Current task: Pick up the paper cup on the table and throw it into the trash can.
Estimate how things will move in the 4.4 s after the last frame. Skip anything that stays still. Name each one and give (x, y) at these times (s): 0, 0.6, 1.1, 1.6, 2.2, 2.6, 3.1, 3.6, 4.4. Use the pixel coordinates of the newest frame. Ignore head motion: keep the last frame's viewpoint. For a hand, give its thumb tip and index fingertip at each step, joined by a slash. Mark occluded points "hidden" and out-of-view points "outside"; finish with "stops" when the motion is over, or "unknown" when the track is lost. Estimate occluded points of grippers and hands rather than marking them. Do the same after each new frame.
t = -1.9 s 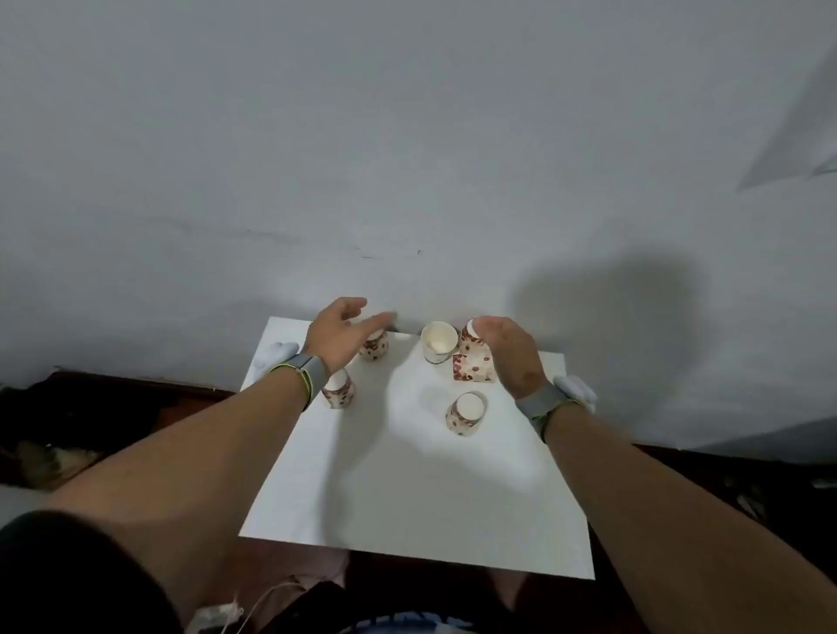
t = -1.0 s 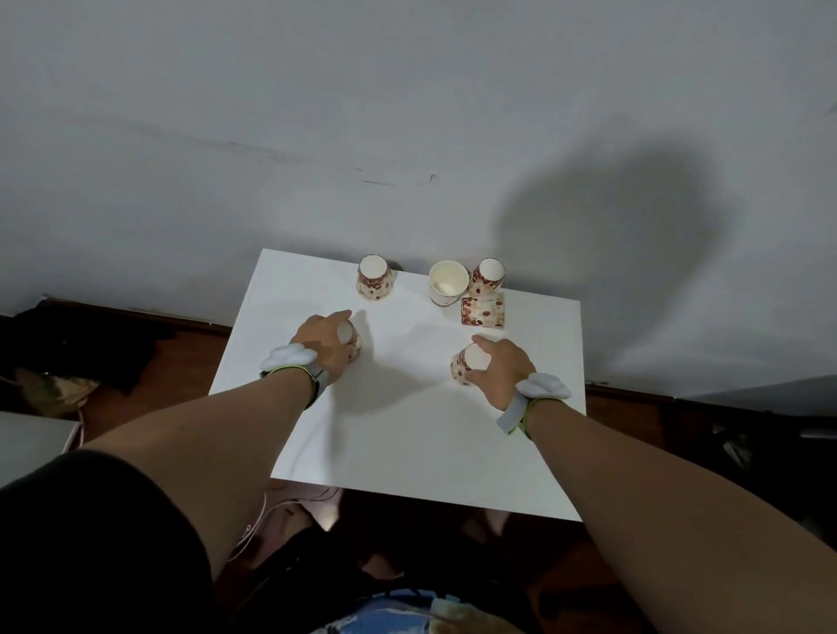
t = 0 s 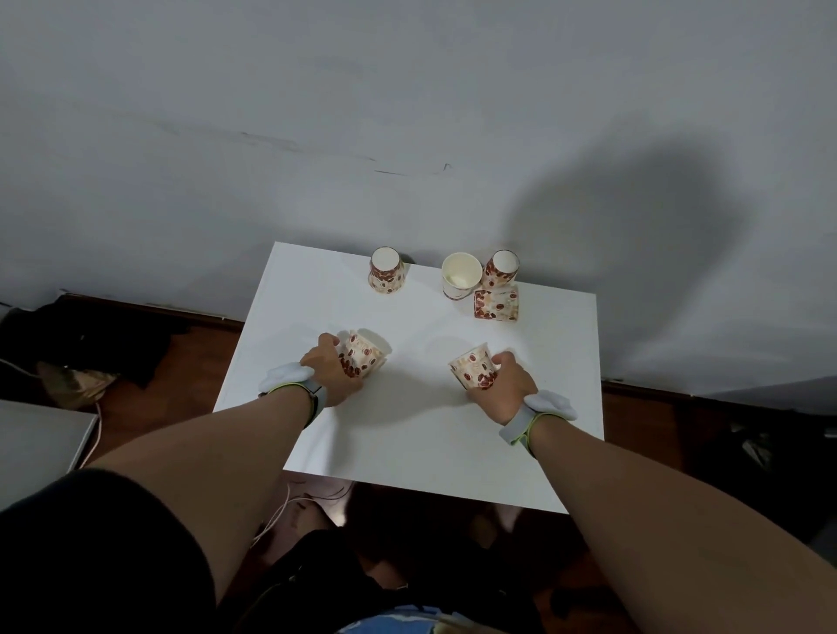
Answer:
patterned paper cup: (361, 353) (370, 347) (357, 329) (358, 333) (329, 336) (339, 322) (406, 295) (496, 303) (610, 350)
patterned paper cup: (473, 369) (454, 359) (438, 338) (436, 345) (404, 337) (417, 326) (485, 309) (576, 329) (683, 382)
left hand: (361, 382)/(333, 344) (374, 344)/(358, 338) (373, 353)/(342, 333) (375, 358)/(351, 319) (350, 359)/(322, 323) (360, 345)/(332, 300) (423, 323)/(400, 268) (496, 334)/(479, 275) (596, 377)/(583, 319)
right hand: (468, 391)/(493, 364) (449, 349)/(460, 347) (437, 362)/(447, 352) (427, 370)/(438, 326) (396, 361)/(411, 319) (410, 352)/(429, 300) (476, 333)/(492, 292) (545, 351)/(584, 304) (641, 396)/(679, 364)

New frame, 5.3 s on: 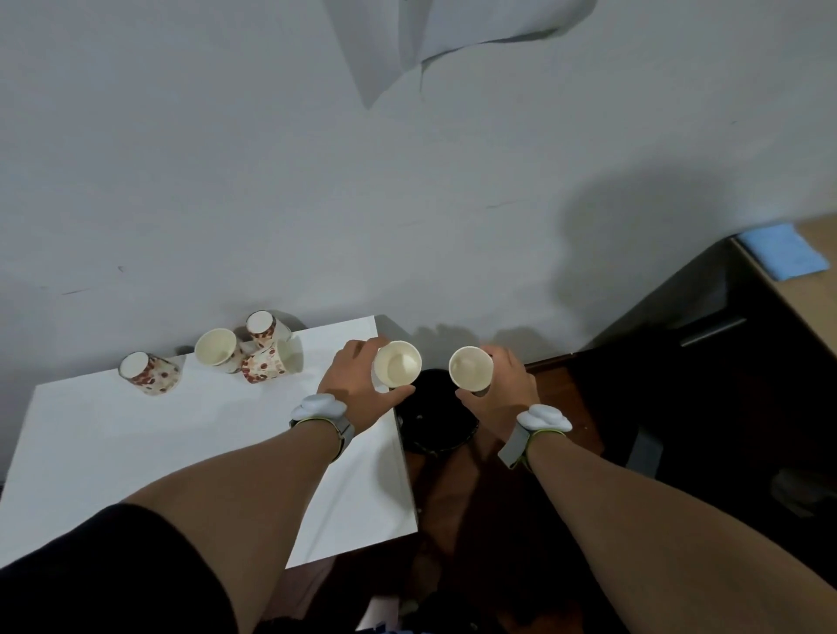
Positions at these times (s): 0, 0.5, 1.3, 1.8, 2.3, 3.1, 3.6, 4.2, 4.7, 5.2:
patterned paper cup: (396, 365) (424, 364) (416, 356) (414, 354) (414, 353) (415, 353) (414, 356) (450, 377) (423, 380) (423, 380)
patterned paper cup: (471, 369) (480, 378) (462, 384) (449, 382) (440, 382) hidden hidden (428, 365) hidden hidden
left hand: (412, 389)/(391, 345) (436, 389)/(416, 350) (423, 376)/(407, 345) stops
right hand: (459, 392)/(479, 355) (466, 400)/(490, 364) (451, 401)/(471, 373) (440, 397)/(459, 372) (428, 396)/(448, 372) (441, 356)/(441, 362) (421, 352)/(423, 356) (466, 390)/(464, 397) (445, 403)/(451, 413) (437, 396)/(437, 401)

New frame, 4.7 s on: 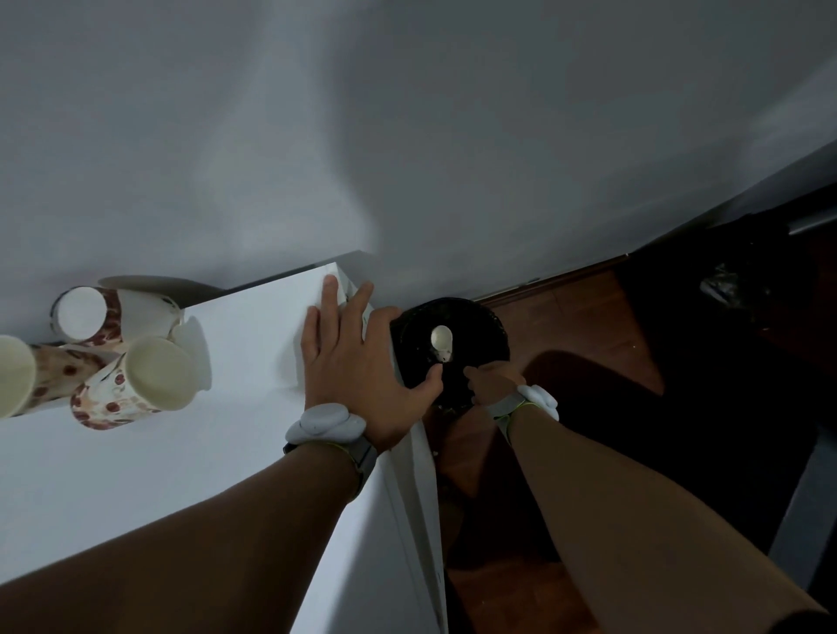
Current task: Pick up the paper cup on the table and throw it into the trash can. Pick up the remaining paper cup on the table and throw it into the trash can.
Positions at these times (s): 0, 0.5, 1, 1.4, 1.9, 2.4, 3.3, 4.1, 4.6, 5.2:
patterned paper cup: hidden outside outside outside outside (13, 388) hidden (45, 453) (38, 477) (12, 495)
patterned paper cup: (37, 374) (37, 374) (37, 374) (37, 374) (37, 374) (15, 387) outside (32, 493) (37, 503) (28, 514)
left hand: (435, 364)/(395, 316) (441, 367)/(396, 310) (363, 395)/(337, 339) outside outside outside outside outside outside outside
right hand: (469, 369)/(476, 377) (460, 376)/(460, 384) (410, 389)/(408, 403) (205, 395)/(186, 410) outside outside/(7, 422) outside outside/(5, 470) outside/(11, 480) outside

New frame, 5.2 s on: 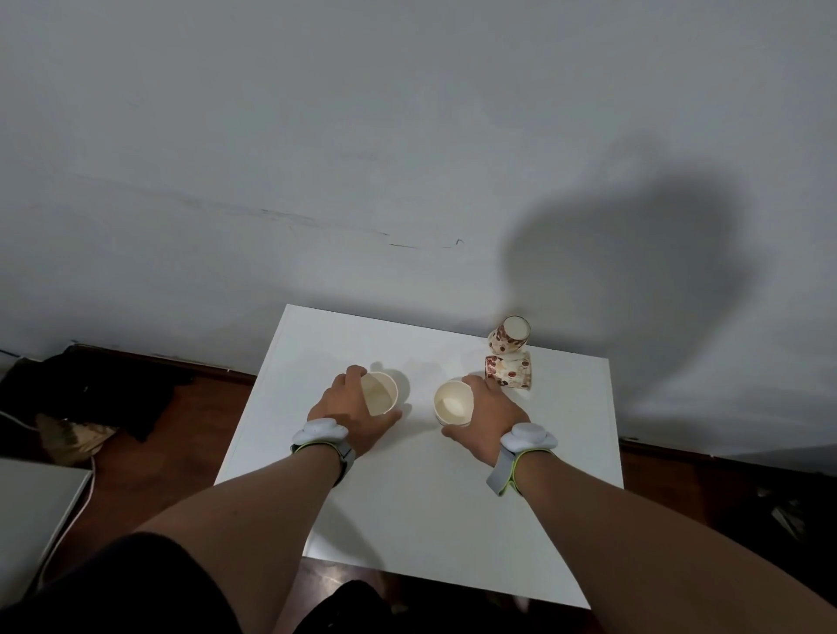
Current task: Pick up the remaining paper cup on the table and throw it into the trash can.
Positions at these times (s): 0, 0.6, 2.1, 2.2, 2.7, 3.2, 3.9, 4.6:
patterned paper cup: (378, 393) (388, 389) (633, 398) (647, 400) (699, 410) (714, 427) (718, 441) (690, 443)
patterned paper cup: (454, 403) (468, 401) (687, 418) (699, 424) (739, 438) (749, 453) (746, 473) (705, 480)
left hand: (403, 407)/(364, 375) (411, 403)/(374, 372) (641, 419)/(589, 370) (651, 421)/(602, 371) (699, 432)/(650, 380) (714, 452)/(669, 400) (716, 470)/(682, 420) (689, 471)/(662, 423)
right hand: (443, 428)/(461, 383) (456, 425)/(474, 378) (667, 440)/(687, 401) (679, 444)/(697, 407) (713, 458)/(741, 418) (725, 473)/(748, 442) (721, 492)/(745, 458) (686, 497)/(707, 463)

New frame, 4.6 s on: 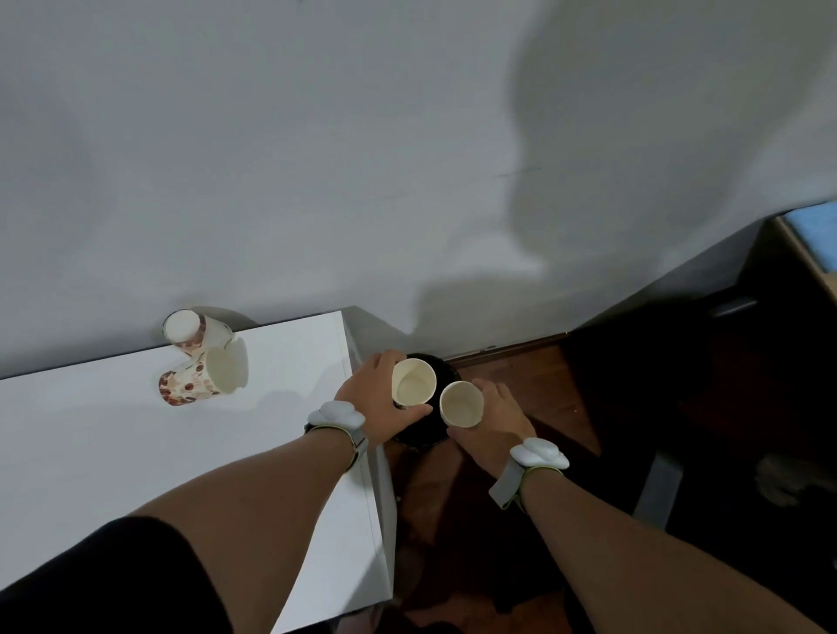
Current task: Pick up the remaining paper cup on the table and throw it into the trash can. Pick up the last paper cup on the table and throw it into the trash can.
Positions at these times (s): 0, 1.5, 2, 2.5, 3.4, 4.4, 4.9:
patterned paper cup: (462, 405) (434, 402) hidden hidden hidden hidden hidden
patterned paper cup: (199, 376) (199, 376) (199, 376) (199, 376) (199, 376) (215, 385) (176, 409)
left hand: (431, 408)/(406, 363) (429, 387)/(409, 356) (429, 386)/(411, 354) (439, 396)/(411, 340) (417, 391)/(414, 371) (199, 404)/(205, 367) (159, 413)/(148, 380)
right hand: (447, 431)/(470, 383) (430, 427)/(453, 385) (452, 424)/(463, 401) (449, 429)/(463, 408) (440, 442)/(456, 418) (275, 373)/(299, 342) (174, 364)/(183, 310)

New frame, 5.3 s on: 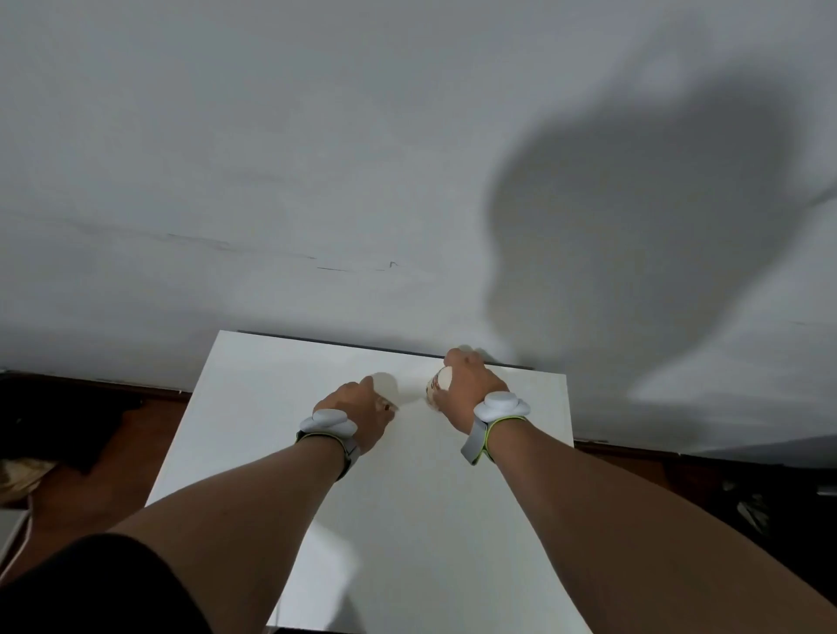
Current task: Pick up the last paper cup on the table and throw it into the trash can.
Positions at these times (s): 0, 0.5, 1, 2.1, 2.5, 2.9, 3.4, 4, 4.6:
patterned paper cup: (385, 404) (369, 414) (364, 411) (375, 398) (374, 400) (382, 401) (423, 406) (503, 426) (582, 447)
patterned paper cup: (441, 384) (435, 403) (435, 413) (444, 409) (447, 412) (455, 412) (496, 421) (573, 446) (640, 468)
left hand: (389, 404)/(372, 390) (379, 418)/(353, 411) (371, 421)/(354, 413) (396, 420)/(365, 375) (396, 421)/(364, 379) (403, 422)/(370, 383) (451, 429)/(414, 393) (537, 453)/(493, 412) (622, 478)/(574, 430)
right hand: (441, 387)/(449, 369) (427, 425)/(455, 403) (422, 423)/(442, 399) (425, 434)/(460, 386) (430, 429)/(456, 395) (440, 431)/(465, 398) (483, 445)/(510, 408) (567, 471)/(591, 438) (634, 494)/(663, 463)

